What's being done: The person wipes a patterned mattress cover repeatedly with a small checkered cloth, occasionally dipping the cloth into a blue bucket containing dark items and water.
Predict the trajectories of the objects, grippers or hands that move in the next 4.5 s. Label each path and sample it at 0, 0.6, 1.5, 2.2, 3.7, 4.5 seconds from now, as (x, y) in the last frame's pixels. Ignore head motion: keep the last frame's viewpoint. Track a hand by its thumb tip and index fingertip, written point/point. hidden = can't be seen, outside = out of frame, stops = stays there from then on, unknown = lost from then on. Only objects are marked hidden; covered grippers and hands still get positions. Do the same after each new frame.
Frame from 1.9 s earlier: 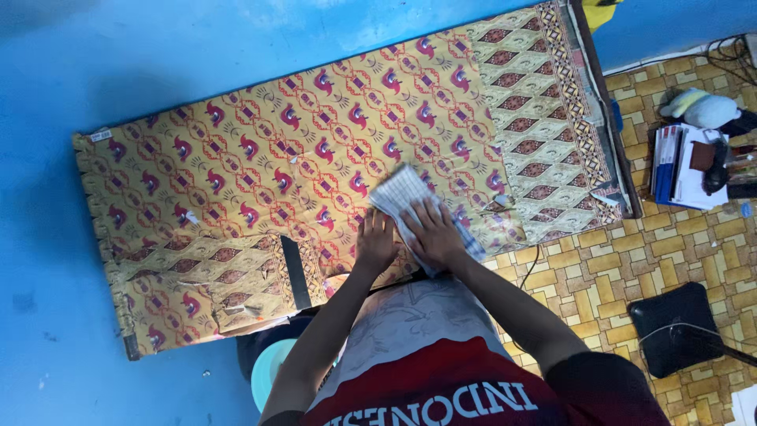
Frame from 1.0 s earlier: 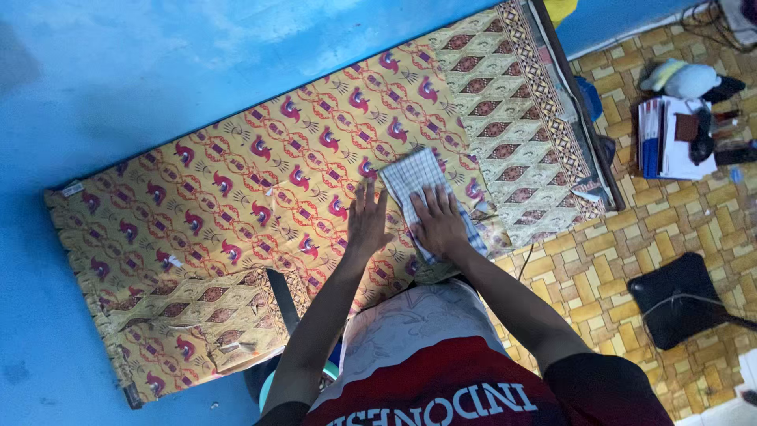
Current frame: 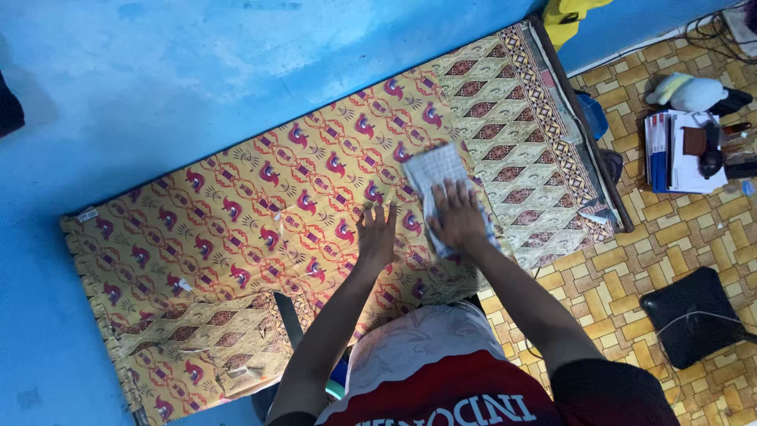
white checkered cloth: (447, 199) (436, 202) (424, 110) (438, 259) (519, 211) (518, 229)
left hand: (399, 261)/(391, 202) (395, 237)/(391, 200) (399, 238)/(394, 189) (384, 239)/(371, 190) (481, 226)/(471, 171) (477, 235)/(477, 196)
right hand: (430, 216)/(437, 182) (421, 222)/(426, 191) (403, 130)/(415, 97) (452, 279)/(437, 259) (510, 225)/(510, 199) (516, 251)/(510, 225)

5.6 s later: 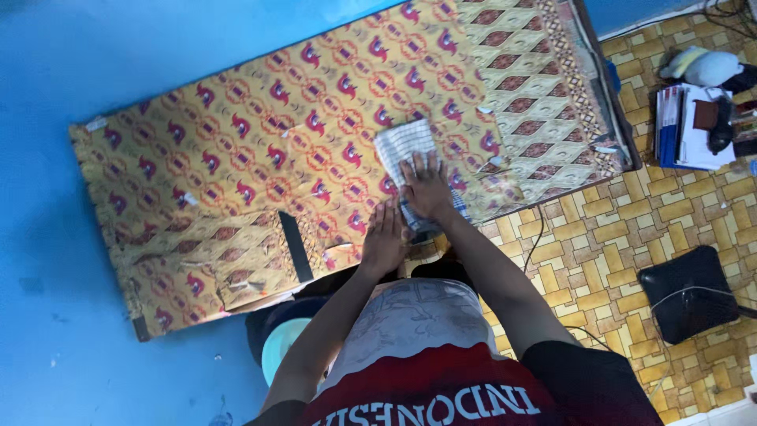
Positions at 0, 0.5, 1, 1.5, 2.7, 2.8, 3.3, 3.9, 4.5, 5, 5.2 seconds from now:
white checkered cloth: (418, 174) (431, 168) (399, 196) (364, 157) (356, 178) (346, 162) (365, 181) (368, 194) (338, 184) (322, 128) (350, 176)
left hand: (407, 239)/(395, 207) (392, 238)/(367, 212) (380, 243)/(365, 214) (373, 235)/(353, 208) (356, 230)/(333, 208) (349, 224)/(335, 209) (349, 213)/(329, 199) (355, 219)/(330, 197) (353, 219)/(337, 201) (355, 203)/(326, 189) (357, 218)/(319, 184)
right hand: (404, 191)/(403, 163) (408, 186)/(416, 154) (398, 224)/(392, 194) (352, 179)/(347, 148) (352, 200)/(342, 173) (335, 181)/(329, 153) (362, 203)/(353, 175) (373, 220)/(355, 192) (351, 208)/(338, 185) (311, 154)/(307, 120) (355, 203)/(341, 175)

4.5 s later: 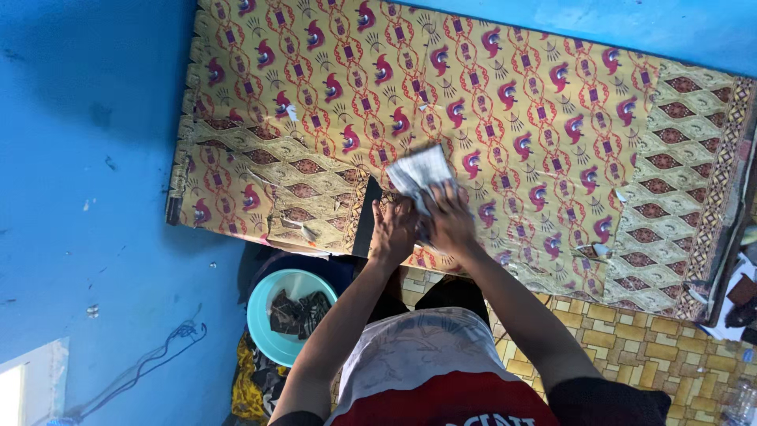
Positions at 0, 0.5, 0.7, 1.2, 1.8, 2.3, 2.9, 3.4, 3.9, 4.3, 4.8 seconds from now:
white checkered cloth: (426, 189) (453, 132) (451, 194) (503, 78) (411, 71) (366, 109) (345, 238) (346, 192) (317, 205) (266, 198) (259, 207)
left hand: (420, 230)/(415, 204) (432, 218)/(415, 188) (423, 231)/(413, 180) (421, 233)/(414, 178) (424, 226)/(417, 172) (404, 232)/(400, 218) (316, 245)/(340, 254) (327, 237)/(323, 248) (305, 242)/(274, 232) (306, 242)/(289, 240) (302, 244)/(280, 240)
right hand: (424, 218)/(425, 191) (426, 149)/(444, 116) (437, 221)/(444, 188) (474, 91)/(496, 62) (404, 104)/(402, 68) (354, 134)/(348, 102) (347, 256)/(337, 244) (357, 213)/(362, 213) (318, 208)/(325, 217) (273, 215)/(269, 203) (271, 227)/(277, 217)

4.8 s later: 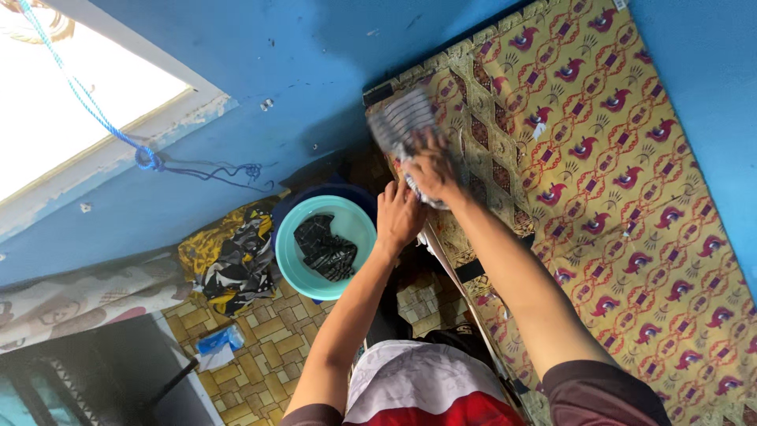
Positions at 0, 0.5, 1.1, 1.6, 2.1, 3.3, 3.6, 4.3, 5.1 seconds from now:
white checkered cloth: (410, 142) (441, 167) (405, 136) (425, 117) (424, 178) (418, 164) (453, 134) (432, 179) (448, 238)
left hand: (424, 208)/(415, 189) (408, 200)/(398, 183) (413, 185)/(403, 173) (415, 183)/(405, 179) (408, 185)/(403, 182) (414, 186)/(408, 183) (421, 186)/(411, 185) (414, 181)/(410, 187) (400, 178)/(396, 177)
right hand: (405, 167)/(408, 162) (442, 172)/(440, 176) (404, 162)/(395, 134) (419, 139)/(411, 113) (426, 195)/(415, 173) (421, 188)/(412, 165) (441, 142)/(444, 116) (436, 188)/(424, 172) (446, 247)/(441, 231)

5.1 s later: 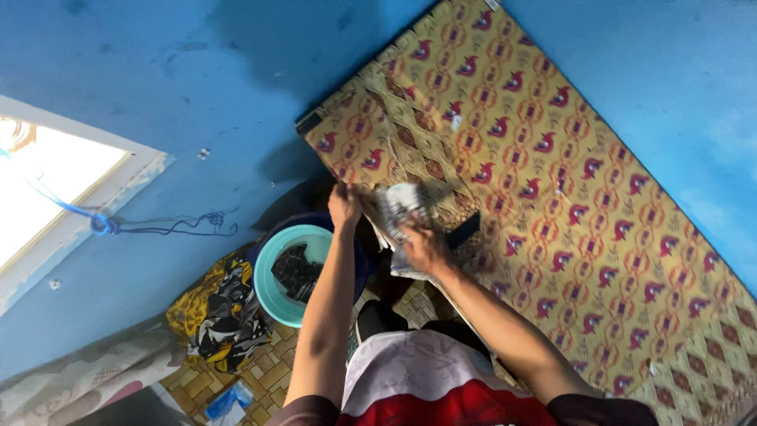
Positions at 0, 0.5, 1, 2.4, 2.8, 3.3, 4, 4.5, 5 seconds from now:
white checkered cloth: (407, 227) (507, 182) (452, 186) (553, 248) (536, 304) (568, 260) (530, 289) (533, 316) (543, 326)
left hand: (351, 182)/(348, 182) (437, 258)/(432, 222) (433, 257)/(431, 223) (418, 222)/(380, 201) (489, 297)/(506, 266) (480, 300)/(506, 268) (481, 303)/(503, 269) (490, 315)/(523, 286) (485, 316)/(523, 287)
right hand: (407, 236)/(399, 222) (498, 186)/(498, 177) (443, 205)/(440, 183) (522, 254)/(542, 234) (508, 312)/(532, 293) (532, 267)/(564, 247) (499, 296)/(528, 280) (506, 316)/(536, 307) (522, 316)/(544, 317)

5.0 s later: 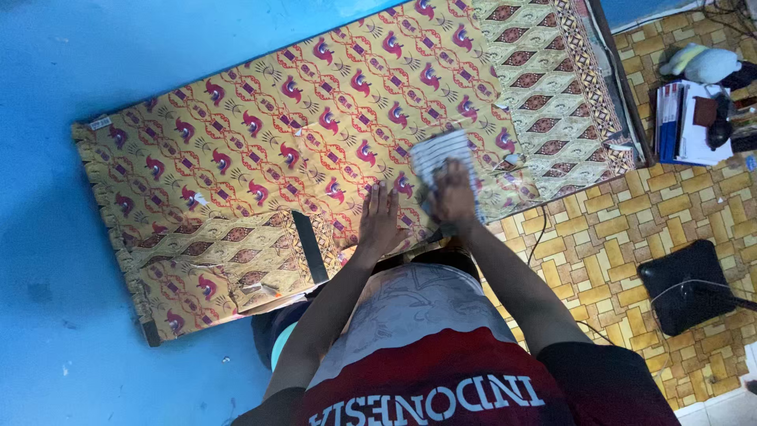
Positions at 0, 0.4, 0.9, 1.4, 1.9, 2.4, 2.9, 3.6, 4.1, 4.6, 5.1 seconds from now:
white checkered cloth: (446, 173) (462, 192) (478, 192) (466, 203) (446, 203) (433, 205) (426, 203) (454, 191) (449, 165) (451, 163) (436, 109)
left hand: (410, 233)/(392, 188) (411, 235)/(393, 191) (411, 239)/(393, 195) (412, 239)/(394, 195) (410, 237)/(393, 192) (408, 238)/(390, 193) (397, 221)/(389, 171) (396, 225)/(387, 166) (397, 228)/(388, 172) (397, 225)/(389, 169) (403, 190)/(387, 149)
right hand: (430, 190)/(437, 169) (447, 188)/(457, 174) (463, 198)/(473, 177) (457, 218)/(466, 197) (443, 218)/(446, 196) (430, 221)/(431, 197) (417, 215)/(418, 181) (438, 203)/(449, 167) (428, 172)/(446, 138) (428, 173)/(448, 139) (413, 121)/(430, 87)

